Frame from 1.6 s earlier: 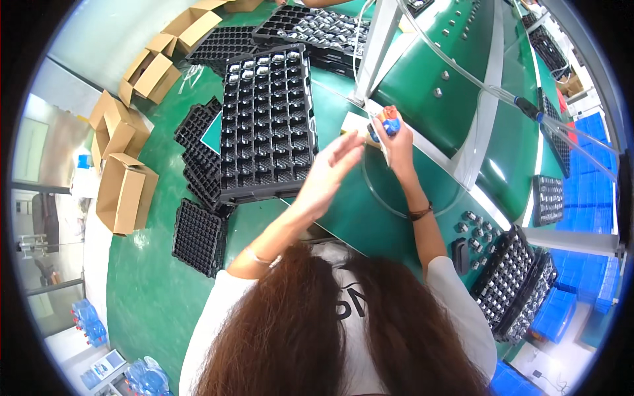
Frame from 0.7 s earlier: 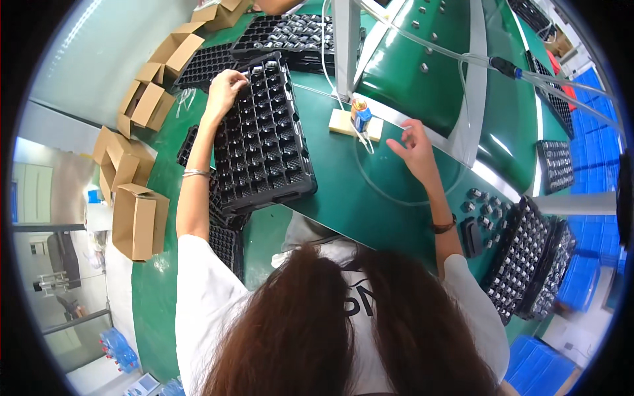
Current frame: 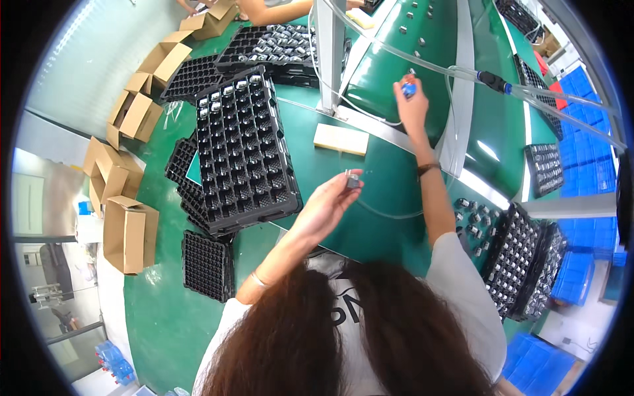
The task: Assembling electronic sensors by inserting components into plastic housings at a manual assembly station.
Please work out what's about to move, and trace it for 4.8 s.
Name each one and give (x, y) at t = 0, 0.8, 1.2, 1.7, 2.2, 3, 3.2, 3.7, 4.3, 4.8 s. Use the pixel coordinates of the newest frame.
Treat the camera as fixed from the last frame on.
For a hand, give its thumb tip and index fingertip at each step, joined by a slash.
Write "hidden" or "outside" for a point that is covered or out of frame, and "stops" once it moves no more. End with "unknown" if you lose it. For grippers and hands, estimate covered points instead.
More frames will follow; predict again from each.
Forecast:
blue and orange corded test fixture: (408, 87) (382, 140) (370, 144) (353, 126) (351, 129) (383, 97) (415, 86) (403, 109) (364, 142) (354, 129)
small silver sensor component: (412, 72) (395, 84) stops
small silver sensor component: (353, 180) (359, 150) (347, 153) hidden hidden hidden (411, 70) (399, 83) stops
small silver sensor component: (215, 105) (215, 105) (215, 105) (215, 105) (216, 105) (342, 200) (358, 187) (357, 150) (340, 152) hidden
left hand: (340, 175)/(357, 172) (355, 151)/(358, 145) (351, 160)/(346, 146) (229, 129)/(230, 118) (215, 108)/(213, 105) (333, 189)/(349, 189) (352, 184)/(364, 180) (354, 151)/(356, 144) (346, 168)/(340, 151) (200, 119)/(196, 109)
right hand: (395, 85)/(403, 84) (376, 131)/(371, 126) (358, 141)/(356, 140) (342, 137)/(359, 117) (376, 153)/(390, 135) (371, 98)/(380, 93) (401, 85)/(410, 83) (393, 106)/(388, 107) (354, 139)/(353, 135) (350, 140)/(364, 116)

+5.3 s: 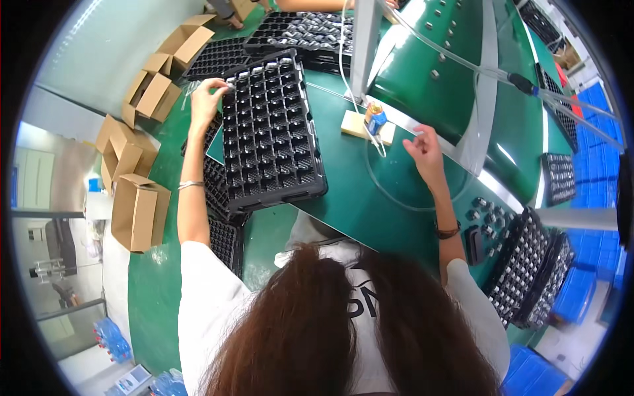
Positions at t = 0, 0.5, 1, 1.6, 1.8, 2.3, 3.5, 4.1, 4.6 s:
blue and orange corded test fixture: (375, 118) (384, 113) (439, 82) (404, 141) (399, 145) (382, 116) (377, 115) (442, 81) (404, 140)
small silver sensor component: (227, 88) (329, 159) (378, 165) (385, 145) (382, 147) hidden hidden (437, 69) (436, 77)
small silver sensor component: (285, 61) (285, 61) (285, 61) (285, 61) (285, 61) (285, 61) (291, 67) (386, 162) (386, 144)
left hand: (224, 89)/(223, 86) (315, 147)/(332, 148) (372, 164)/(380, 158) (381, 146)/(385, 140) (379, 151)/(381, 143) (308, 112)/(311, 98) (283, 60)/(293, 64) (379, 160)/(387, 154) (379, 147)/(383, 141)
right hand: (404, 143)/(414, 130) (371, 114)/(384, 106) (428, 80)/(438, 82) (403, 131)/(396, 131) (396, 137)/(390, 137) (367, 120)/(378, 114) (365, 119)/(380, 108) (430, 78)/(441, 76) (399, 131)/(395, 128)

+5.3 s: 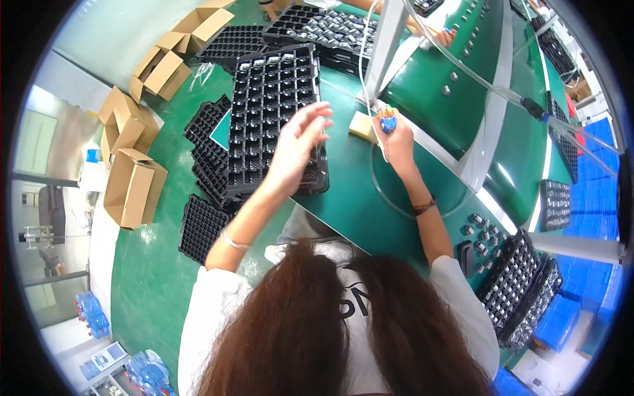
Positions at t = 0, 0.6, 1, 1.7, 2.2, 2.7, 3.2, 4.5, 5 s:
blue and orange corded test fixture: (387, 120) (380, 121) (385, 122) (453, 94) (413, 141) (404, 148) (393, 122) (385, 124) (386, 124)
small silver sensor component: (287, 56) (278, 55) (312, 69) (384, 165) (391, 148) (385, 150) (379, 132) hidden hidden
small silver sensor component: (272, 59) (272, 59) (272, 59) (272, 59) (272, 59) (272, 59) (272, 59) (312, 125) (362, 193)
left hand: (323, 117)/(327, 104) (283, 56)/(282, 53) (301, 64)/(311, 66) (380, 165)/(386, 156) (386, 151)/(389, 143) (381, 153)/(384, 145) (363, 155)/(373, 146) (303, 112)/(317, 115) (355, 183)/(370, 184)
right hand: (374, 120)/(385, 119) (405, 153)/(425, 138) (377, 133)/(395, 117) (443, 89)/(452, 91) (412, 128)/(406, 126) (401, 141)/(395, 138) (381, 120)/(388, 117) (370, 130)/(388, 117) (375, 123)/(387, 116)

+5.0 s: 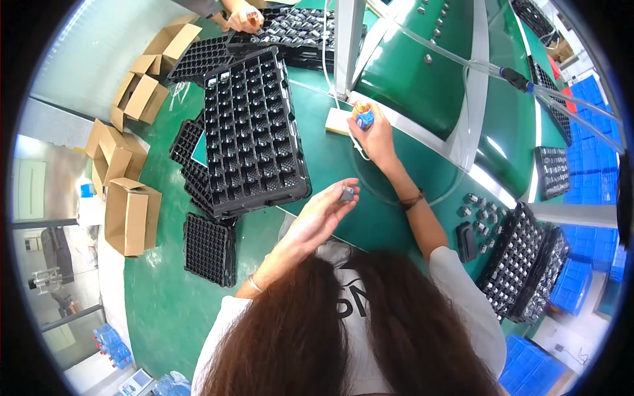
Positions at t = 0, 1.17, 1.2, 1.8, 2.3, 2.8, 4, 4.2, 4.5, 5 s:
blue and orange corded test fixture: (364, 116) (387, 138) (387, 139) (368, 114) (359, 116) (371, 107) (410, 104) (383, 138) (384, 144) (376, 137)
small silver sensor component: (347, 194) (368, 144) (368, 144) hidden hidden hidden (415, 71) stops
small silver sensor component: (224, 76) (224, 76) (224, 76) (224, 76) (220, 78) (284, 125) (354, 142) (356, 146) (357, 151) (343, 148)
left hand: (338, 185)/(354, 182) (364, 146)/(367, 136) (364, 147)/(367, 137) (250, 89)/(246, 77) (222, 78)/(221, 76) (270, 117)/(279, 115) (353, 141)/(362, 135) (356, 145)/(364, 138) (359, 149)/(364, 142) (355, 154)/(344, 133)
right hand: (352, 118)/(364, 108) (380, 135)/(376, 127) (379, 137)/(375, 128) (355, 117)/(365, 111) (378, 153)/(395, 128) (360, 108)/(372, 99) (403, 95)/(400, 93) (377, 131)/(374, 127) (379, 136)/(375, 130) (368, 133)/(366, 127)

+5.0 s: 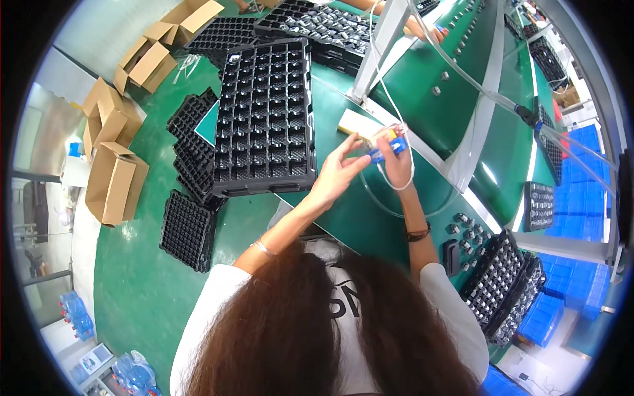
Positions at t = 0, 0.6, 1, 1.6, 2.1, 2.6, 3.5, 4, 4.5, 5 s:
blue and orange corded test fixture: (388, 145) (379, 123) (374, 121) (437, 99) (443, 110) (394, 156) (394, 126) (381, 123) stops
black plastic compartment tray: (265, 114) (265, 114) (265, 114) (265, 114) (265, 114) (265, 114) (265, 114) (273, 115) (182, 131) (171, 163)
small silver sensor component: (368, 146) hidden hidden (444, 82) (437, 83) stops
small silver sensor component: (235, 58) (238, 59) (232, 55) (352, 165) (363, 161) (372, 158) (378, 134) hidden hidden hidden
left hand: (367, 156)/(358, 135) (238, 60)/(236, 54) (230, 51)/(228, 49) (338, 153)/(354, 158) (361, 162)/(369, 153) (369, 164)/(372, 155) (268, 151)/(244, 126) (222, 147)/(218, 149) (148, 182)/(143, 182) (162, 192)/(160, 194)
right hand: (381, 139)/(380, 133) (369, 136)/(395, 117) (386, 153)/(402, 140) (423, 94)/(431, 97) (435, 101)/(441, 101) (387, 151)/(386, 143) (378, 125)/(384, 124) (374, 136)/(392, 118) (400, 144)/(408, 132) (400, 142)/(406, 132)

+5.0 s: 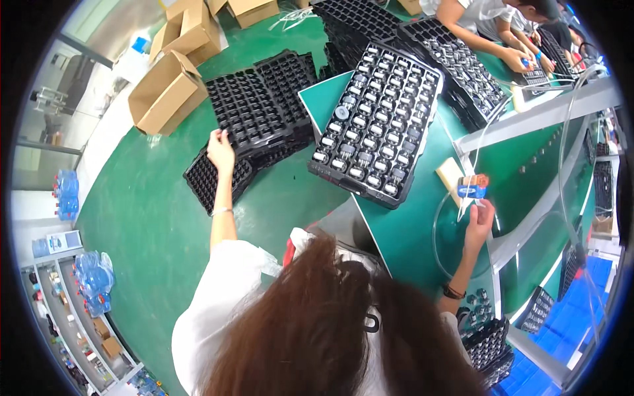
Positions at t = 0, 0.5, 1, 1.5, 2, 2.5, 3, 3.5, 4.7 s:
blue and orange corded test fixture: (473, 187) (474, 192) (477, 185) (479, 195) (524, 191) (527, 190) (473, 220) (461, 224) (478, 185)
black plastic compartment tray: (248, 107) (286, 86) (305, 81) stops
small silver sensor component: hidden hidden hidden hidden hidden (516, 184) (537, 197) stops
small silver sensor component: (391, 188) (391, 188) (391, 188) (388, 185) (406, 197) (422, 211) (439, 205) (438, 212) hidden
left hand: (224, 130)/(220, 131) (273, 109)/(264, 107) (282, 131)/(280, 126) (389, 191)/(390, 182) (405, 185)/(406, 180) (418, 205)/(423, 198) (435, 207)/(436, 194) (435, 214)/(436, 203) (374, 180)/(376, 172)
right hand: (473, 207)/(482, 200) (465, 204)/(482, 195) (457, 182)/(475, 178) (470, 186)/(473, 184) (520, 180)/(524, 182) (521, 178)/(527, 181) (468, 209)/(466, 200) (451, 215)/(450, 204) (465, 177)/(469, 178)

